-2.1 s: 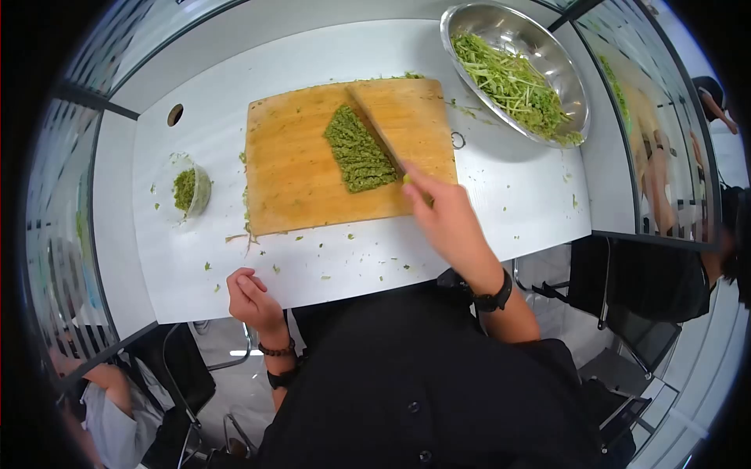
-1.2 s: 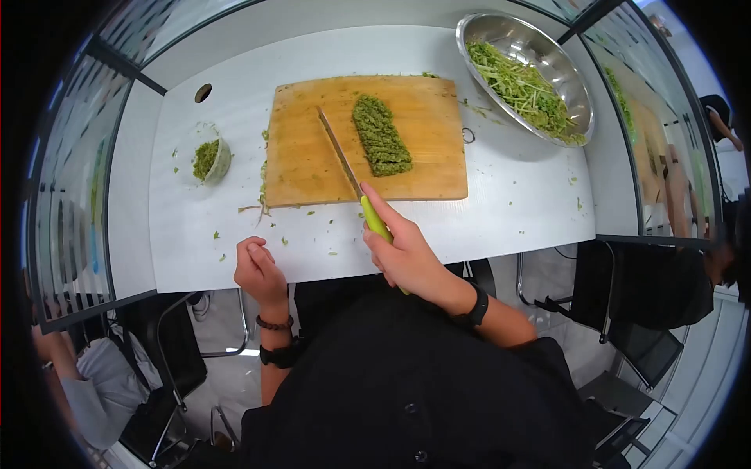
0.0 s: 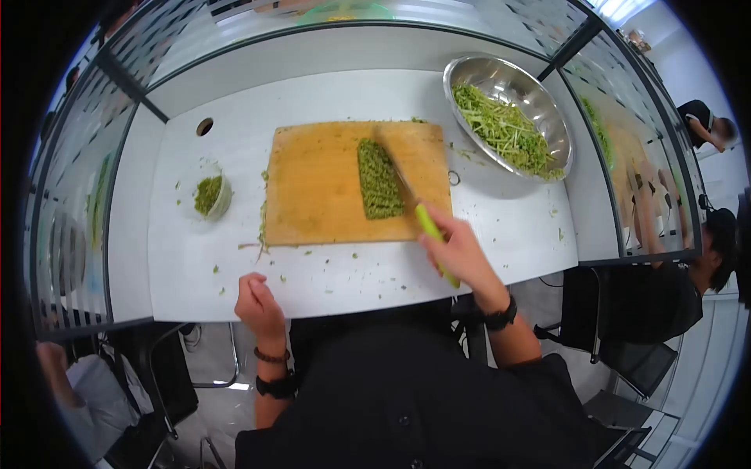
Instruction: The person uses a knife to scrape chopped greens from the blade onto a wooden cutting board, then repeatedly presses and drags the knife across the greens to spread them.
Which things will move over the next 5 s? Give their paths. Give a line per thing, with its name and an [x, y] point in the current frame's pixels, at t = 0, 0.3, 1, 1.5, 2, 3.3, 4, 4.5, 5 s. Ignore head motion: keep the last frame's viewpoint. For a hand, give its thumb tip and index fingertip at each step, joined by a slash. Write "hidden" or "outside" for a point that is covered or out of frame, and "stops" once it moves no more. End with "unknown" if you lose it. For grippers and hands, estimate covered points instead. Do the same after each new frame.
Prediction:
green-handled kitchen knife: [415, 199] [410, 204] [409, 215] [399, 211] [412, 234] [404, 212] [383, 218] [405, 210] [379, 207]
pile of chopped greens: [379, 181] [376, 182] [369, 193] [357, 195] stops
left hand: [251, 279]/[262, 279] [247, 278]/[262, 282] [252, 276]/[265, 281] [254, 277]/[267, 283] [289, 247]/[285, 232] [326, 218]/[321, 219] [300, 228]/[294, 227] [328, 210]/[325, 211] [300, 219]/[293, 216]
right hand: [421, 238]/[419, 206] [418, 246]/[414, 215] [406, 257]/[406, 225] [404, 264]/[398, 232] [446, 255]/[437, 237] [416, 203]/[437, 209] [393, 206]/[419, 226] [430, 204]/[441, 217] [399, 207]/[405, 211]

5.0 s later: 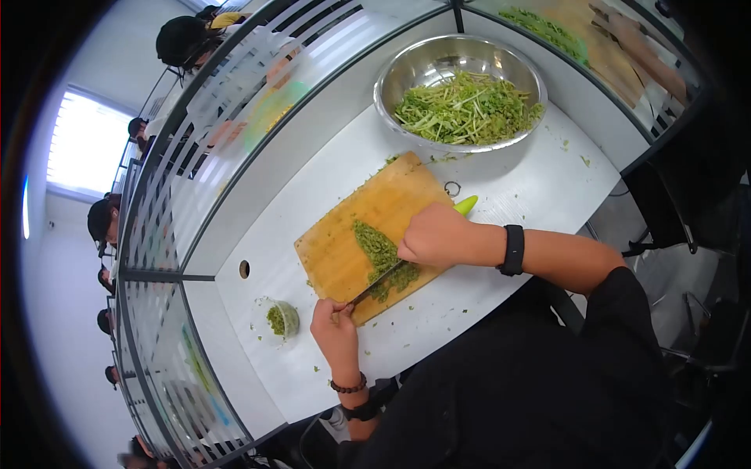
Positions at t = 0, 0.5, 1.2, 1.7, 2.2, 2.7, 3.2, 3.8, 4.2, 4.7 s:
green-handled kitchen knife: [401, 261] [411, 239] [392, 231] [395, 229] [384, 220] [373, 218] [377, 219] [388, 217] [401, 237] [410, 255]
left hand: [348, 306]/[341, 308] [354, 283]/[349, 287] [336, 275]/[330, 279] [339, 274]/[333, 277] [331, 265]/[325, 266] [321, 263]/[313, 265] [325, 263]/[323, 263] [334, 348]/[336, 347] [340, 362]/[344, 359] [338, 362]/[343, 359]
right hand: [416, 252]/[424, 250] [420, 222]/[440, 222] [403, 216]/[418, 216] [401, 219]/[423, 214] [382, 202]/[410, 200] [374, 197]/[407, 193] [379, 203]/[408, 198] [391, 203]/[420, 200] [415, 227]/[444, 234] [422, 235]/[440, 236]

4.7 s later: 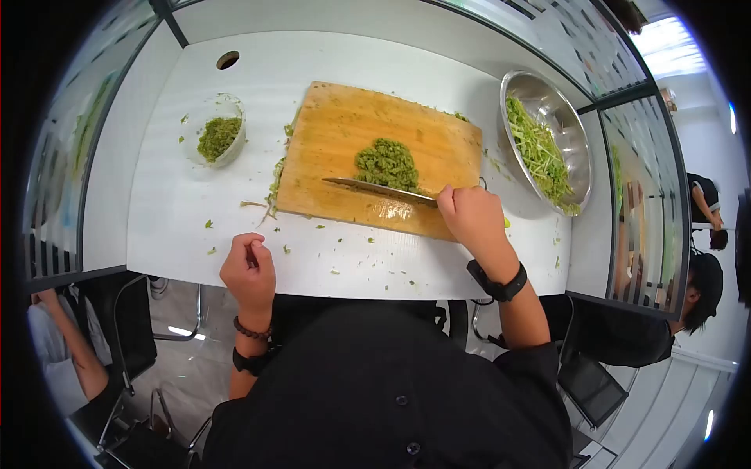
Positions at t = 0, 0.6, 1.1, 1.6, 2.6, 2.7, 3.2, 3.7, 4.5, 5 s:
green-handled kitchen knife: [415, 198] [419, 192] [383, 212] [374, 214] [414, 216] [421, 215] [441, 209] [431, 227] [424, 209] [409, 217]
pile of chopped greens: [387, 165] [392, 161] [395, 161] stops
right hand: [446, 196]/[455, 210] [449, 190]/[457, 207] [401, 243]/[417, 243] [393, 266]/[387, 255] [427, 254]/[414, 266] [433, 256]/[422, 272] [443, 249]/[436, 272] [435, 263]/[434, 280] [425, 254]/[424, 275] [416, 254]/[415, 273]

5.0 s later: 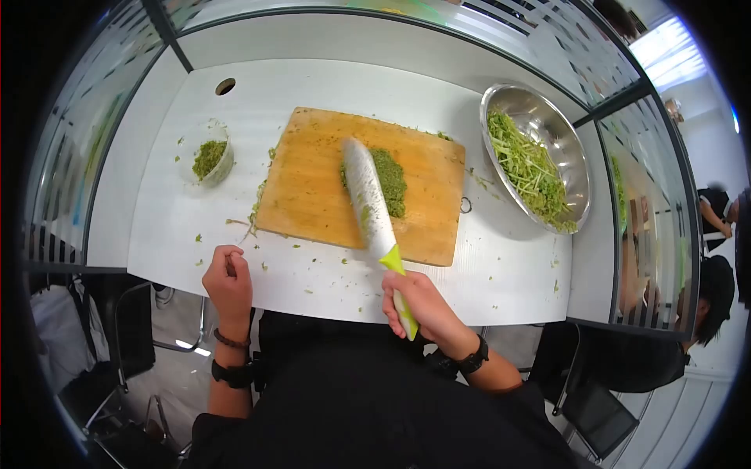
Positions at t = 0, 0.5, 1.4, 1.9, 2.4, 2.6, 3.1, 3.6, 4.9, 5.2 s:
green-handled kitchen knife: [380, 237] [438, 220] [410, 183] [403, 191] [403, 190] [401, 191] [399, 192] [402, 192] [402, 173] [403, 167]
left hand: [233, 251]/[238, 254] [238, 252]/[241, 256] [328, 165]/[324, 149] [319, 182]/[315, 171] [324, 175]/[318, 166] [322, 174]/[318, 167] [318, 172]/[315, 165] [324, 173]/[320, 166] [319, 154]/[314, 147] [323, 146]/[320, 142]
right hand: [385, 275]/[386, 294] [440, 272]/[436, 275] [449, 168]/[460, 194] [445, 184]/[453, 207] [444, 182]/[459, 205] [443, 181]/[457, 208] [439, 182]/[452, 208] [446, 181]/[459, 210] [458, 170]/[467, 197] [458, 167]/[468, 198]

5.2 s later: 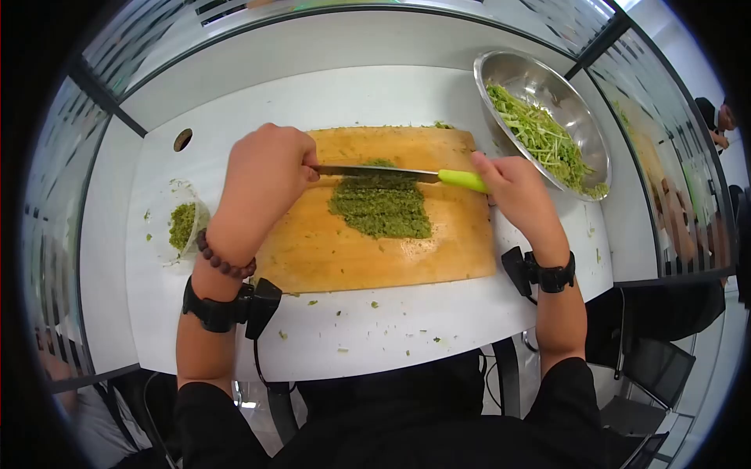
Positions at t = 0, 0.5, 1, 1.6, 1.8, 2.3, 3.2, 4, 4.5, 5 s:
green-handled kitchen knife: [412, 175] [415, 172] [410, 168] [407, 151] [408, 162] [400, 176] [406, 176] [402, 188] stops
left hand: [307, 176]/[303, 172] [318, 161]/[314, 158] [306, 156]/[307, 154] [307, 142]/[307, 139] [304, 157]/[304, 155] [291, 173]/[290, 171] [249, 94]/[243, 94] [250, 77]/[257, 85] [263, 85]/[269, 92] [266, 88]/[272, 102]
right hand: [474, 156]/[493, 189] [481, 155]/[495, 185] [474, 158]/[488, 184] [473, 168]/[469, 149] [478, 171]/[469, 156] [467, 178]/[467, 170] [478, 163]/[483, 183] [482, 174]/[496, 194] stops

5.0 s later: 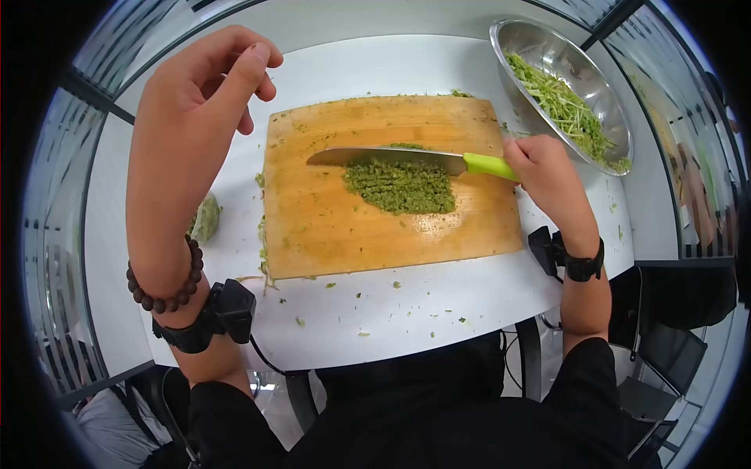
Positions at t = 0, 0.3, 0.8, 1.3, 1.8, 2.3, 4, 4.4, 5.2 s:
green-handled kitchen knife: [422, 161] [425, 160] [425, 148] [426, 139] [426, 129] [429, 119] [439, 205] [431, 189] [426, 133]
left hand: [266, 52]/[274, 70] [269, 52]/[277, 70] [271, 56]/[281, 72] [284, 65]/[286, 85] [282, 65]/[287, 83] [284, 64]/[289, 85] [243, 56]/[253, 67] [252, 51]/[262, 62] [268, 50]/[281, 69]
right hand: [505, 140]/[521, 168] [510, 132]/[524, 161] [507, 129]/[518, 160] [507, 125]/[515, 158] [507, 124]/[512, 158] [509, 123]/[512, 160] [506, 160]/[515, 172] [503, 151]/[511, 167] [498, 133]/[500, 166]

